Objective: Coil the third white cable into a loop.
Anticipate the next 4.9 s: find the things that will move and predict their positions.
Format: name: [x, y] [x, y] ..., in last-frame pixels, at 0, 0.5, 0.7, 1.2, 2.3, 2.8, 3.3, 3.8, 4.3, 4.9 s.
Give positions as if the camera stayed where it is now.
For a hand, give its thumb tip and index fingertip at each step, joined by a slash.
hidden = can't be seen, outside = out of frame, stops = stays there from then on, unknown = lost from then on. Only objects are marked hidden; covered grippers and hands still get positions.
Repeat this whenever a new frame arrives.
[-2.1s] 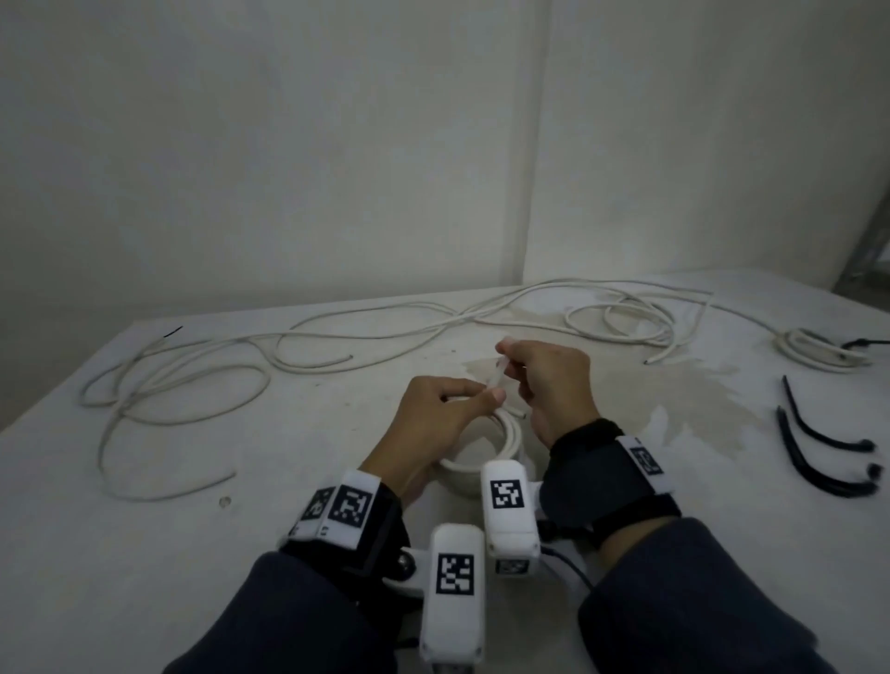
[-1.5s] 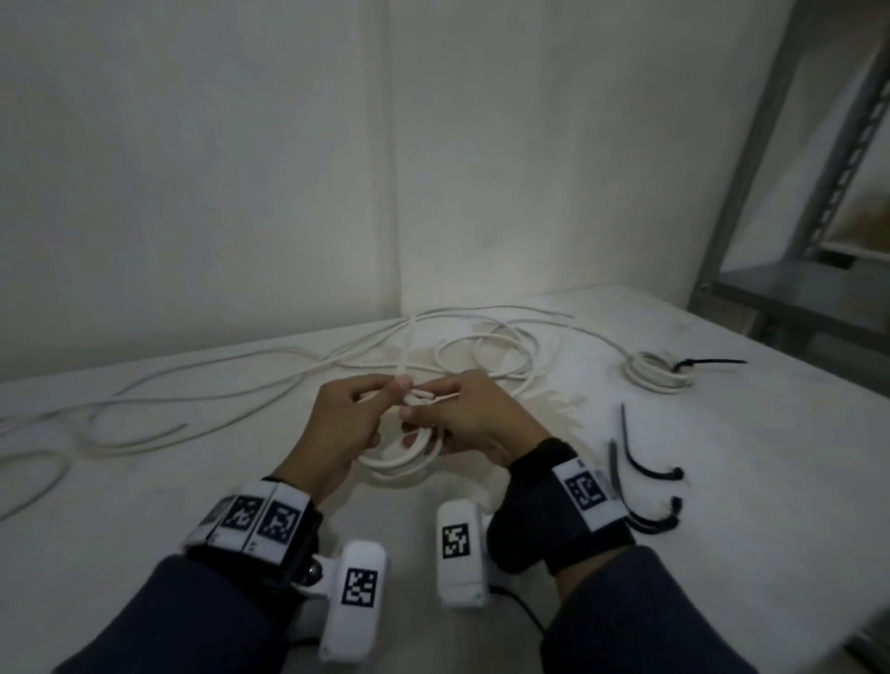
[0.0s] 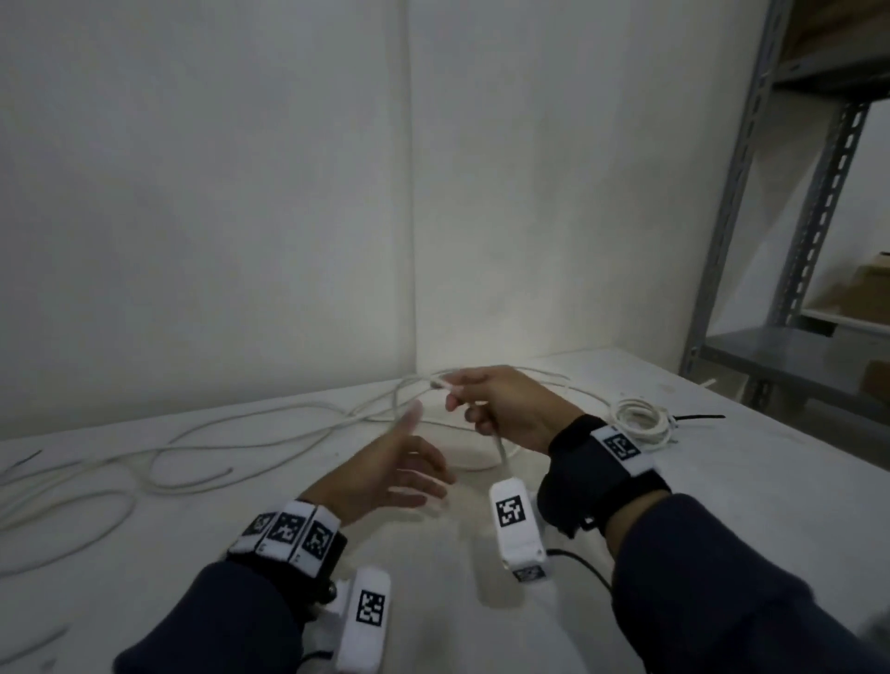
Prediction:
long white cable: [417, 389] [389, 492] [367, 457] [317, 491] [306, 470] [322, 466] [308, 466] [321, 468] [324, 463] [330, 479]
left hand: [423, 406]/[445, 468] [288, 445]/[292, 454] [207, 442]/[207, 435] [207, 526]/[203, 497] [215, 481]/[224, 474] [272, 525]/[286, 507] [247, 490]/[244, 509] [258, 505]/[267, 502] [255, 498]/[272, 500] [240, 489]/[268, 489]
right hand: [453, 396]/[436, 392] [484, 529]/[450, 532] [439, 469]/[418, 465] [358, 477]/[362, 432] [277, 500]/[286, 495] [268, 490]/[291, 461] [241, 539]/[253, 510] [304, 485]/[308, 441] [309, 443]/[287, 471] [319, 442]/[300, 478]

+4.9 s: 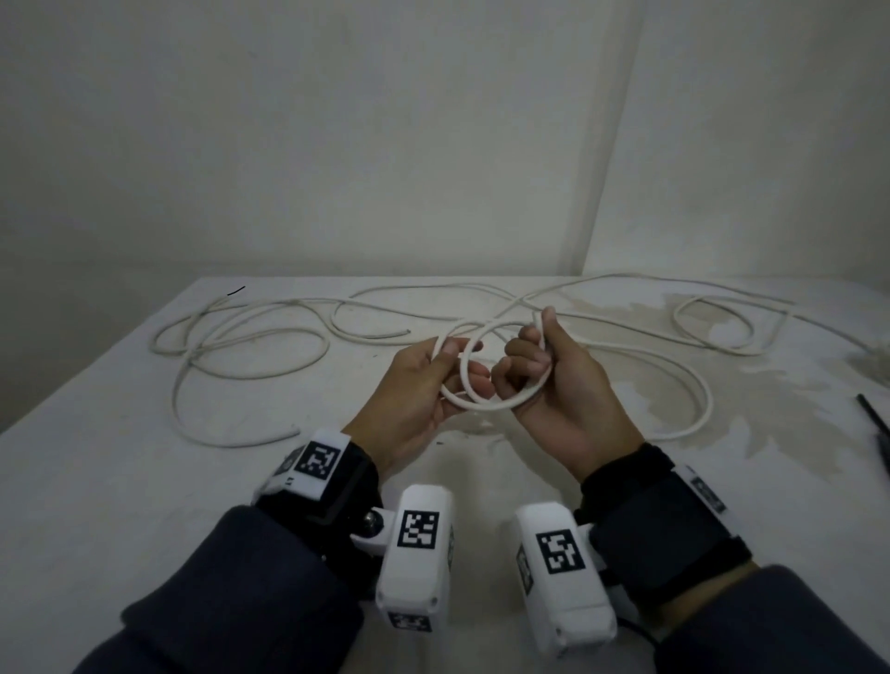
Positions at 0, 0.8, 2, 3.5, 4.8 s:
long white cable: [494, 364] [512, 354] [481, 381] [537, 306] [513, 333]
left hand: [455, 340]/[481, 347] [447, 344]/[471, 352] [470, 329]/[485, 336] [509, 364]/[533, 438] [444, 363]/[430, 353]
right hand: [545, 304]/[534, 335] [562, 306]/[541, 321] [487, 333]/[489, 317] [586, 269]/[570, 295] [562, 300]/[546, 316]

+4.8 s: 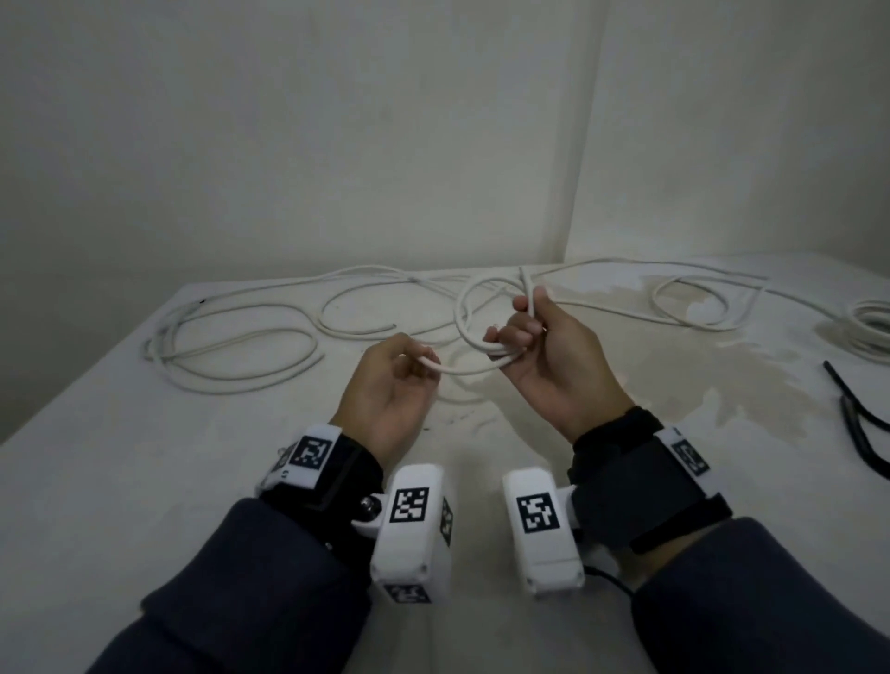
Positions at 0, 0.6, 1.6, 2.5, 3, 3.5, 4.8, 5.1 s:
long white cable: [489, 320] [477, 361] [529, 337] [475, 369] [482, 399] [466, 402] [475, 330] [494, 287]
left hand: [426, 352]/[411, 343] [427, 316]/[425, 287] [465, 348]/[489, 333] [430, 310]/[445, 285] [460, 337]/[486, 346] [473, 344]/[481, 350] [430, 292]/[455, 314] [481, 351]/[502, 386]
right hand: [535, 286]/[519, 301] [505, 318]/[508, 321] [570, 301]/[565, 307] [489, 322]/[509, 332] [477, 343]/[503, 343] [486, 361]/[495, 355] [503, 288]/[497, 319] [548, 267]/[534, 289]

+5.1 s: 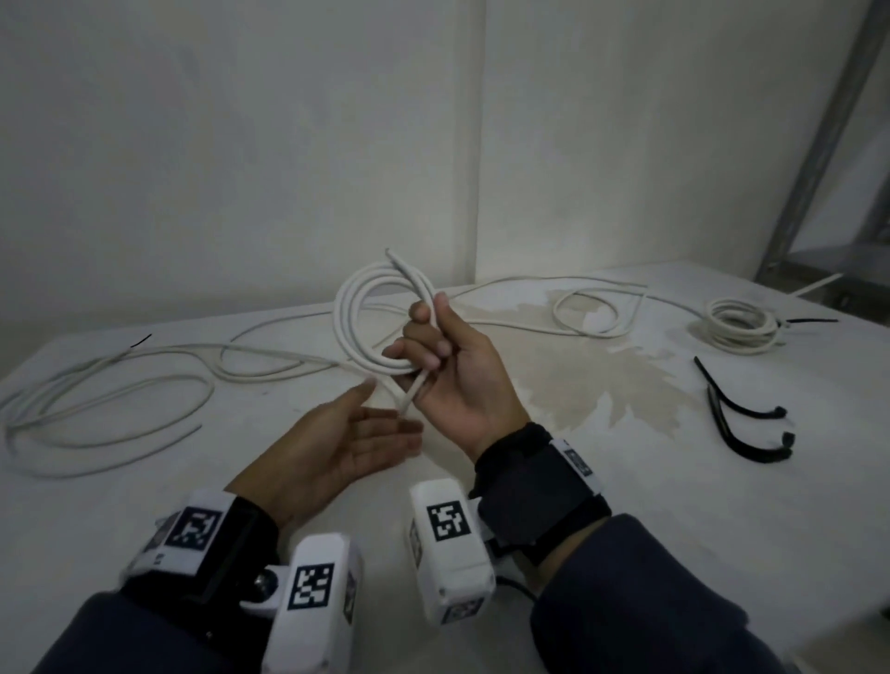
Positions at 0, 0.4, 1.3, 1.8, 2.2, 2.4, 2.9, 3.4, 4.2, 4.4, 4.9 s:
long white cable: [382, 320] [402, 348] [387, 403] [378, 424] [404, 451] [403, 454] [382, 437] [390, 441] [358, 409] [347, 395] [335, 391]
left hand: [383, 383]/[409, 415] [294, 375]/[299, 378] [310, 365]/[307, 332] [318, 365]/[317, 331] [371, 396]/[389, 366] [378, 394]/[410, 378] [368, 390]/[394, 362] [377, 393]/[398, 368] [330, 359]/[339, 364] [307, 341]/[322, 348] [276, 323]/[295, 352]
right hand: [434, 295]/[420, 319] [445, 323]/[431, 338] [416, 359]/[413, 371] [387, 375]/[394, 399] [396, 400]/[409, 421] [392, 404]/[399, 435] [377, 368]/[374, 379] [408, 333]/[397, 343] [393, 360]/[417, 365] [378, 356]/[407, 383] [359, 365]/[338, 394]

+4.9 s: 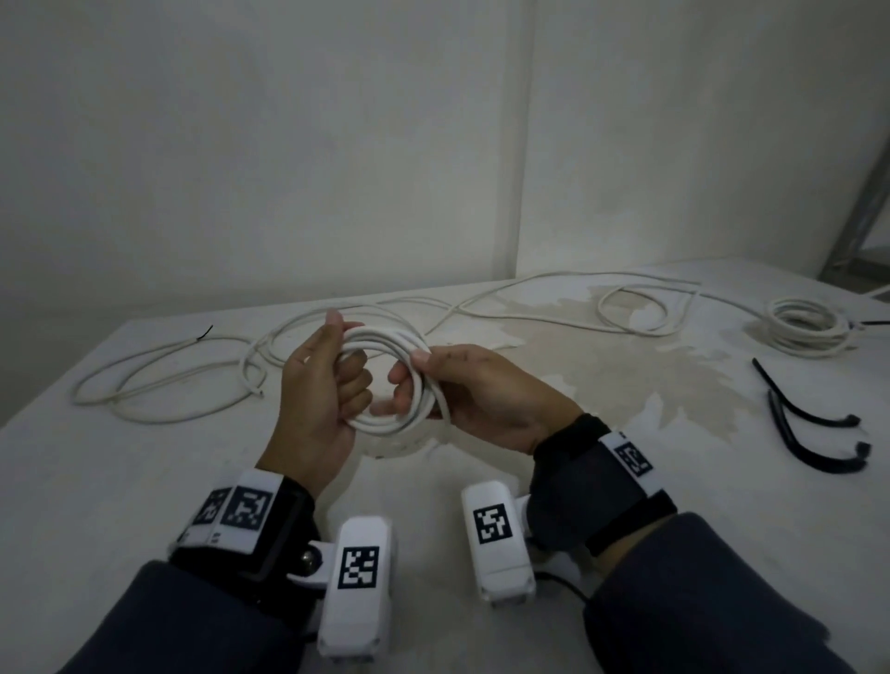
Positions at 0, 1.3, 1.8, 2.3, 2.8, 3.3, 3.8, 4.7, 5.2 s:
long white cable: [387, 379] [464, 347] [436, 360] [430, 381] [409, 386] [396, 415] [403, 402] [392, 399] [406, 394]
left hand: [331, 312]/[350, 340] [353, 339]/[346, 328] [365, 340]/[356, 322] [394, 343]/[402, 313] [382, 321]/[404, 319] [417, 355]/[428, 349] [377, 333]/[395, 351] [348, 342]/[366, 369] [374, 329]/[390, 366]
right hand: [410, 354]/[391, 383] [501, 334]/[490, 342] [467, 330]/[466, 350] [456, 339]/[442, 328] [429, 341]/[412, 332] [426, 359]/[435, 342] [420, 355]/[414, 372] [400, 349]/[374, 382] [416, 341]/[405, 370]

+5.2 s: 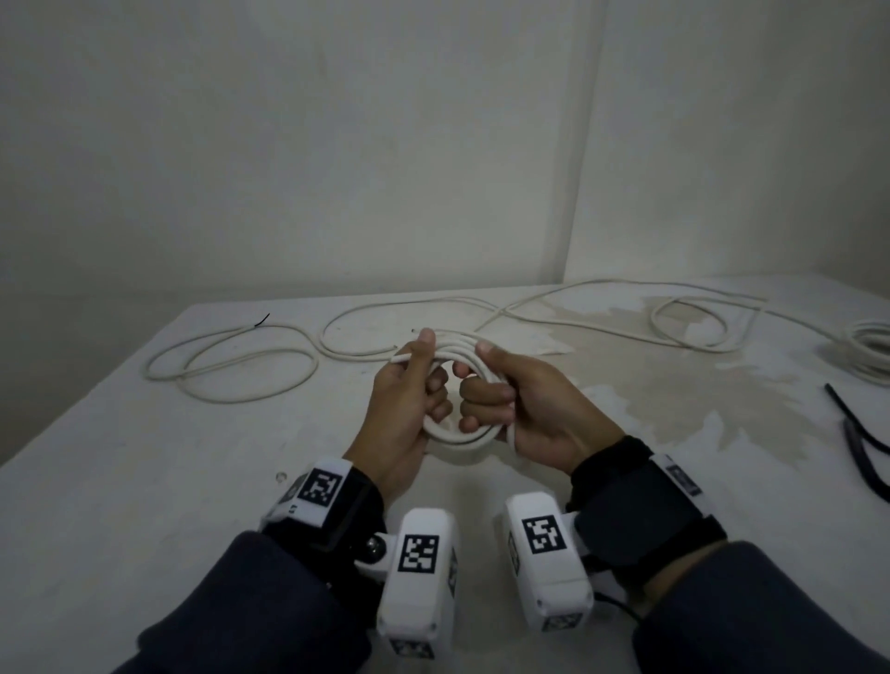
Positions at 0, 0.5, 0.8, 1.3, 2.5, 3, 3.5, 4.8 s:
long white cable: [459, 393] [512, 315] [501, 327] [497, 362] [486, 412] [471, 412] [470, 410] [458, 385]
left hand: [431, 327]/[444, 364] [497, 384]/[520, 430] [467, 373]/[483, 367] [420, 342]/[436, 331] [461, 367]/[480, 340] [445, 343]/[465, 350] [455, 334]/[472, 330] [407, 330]/[433, 332]
right hand: [472, 342]/[461, 369] [560, 289]/[541, 303] [546, 298]/[531, 310] [532, 326]/[518, 330] [494, 369]/[505, 378] [484, 353]/[471, 381] [491, 326]/[487, 353] [483, 339]/[461, 323]

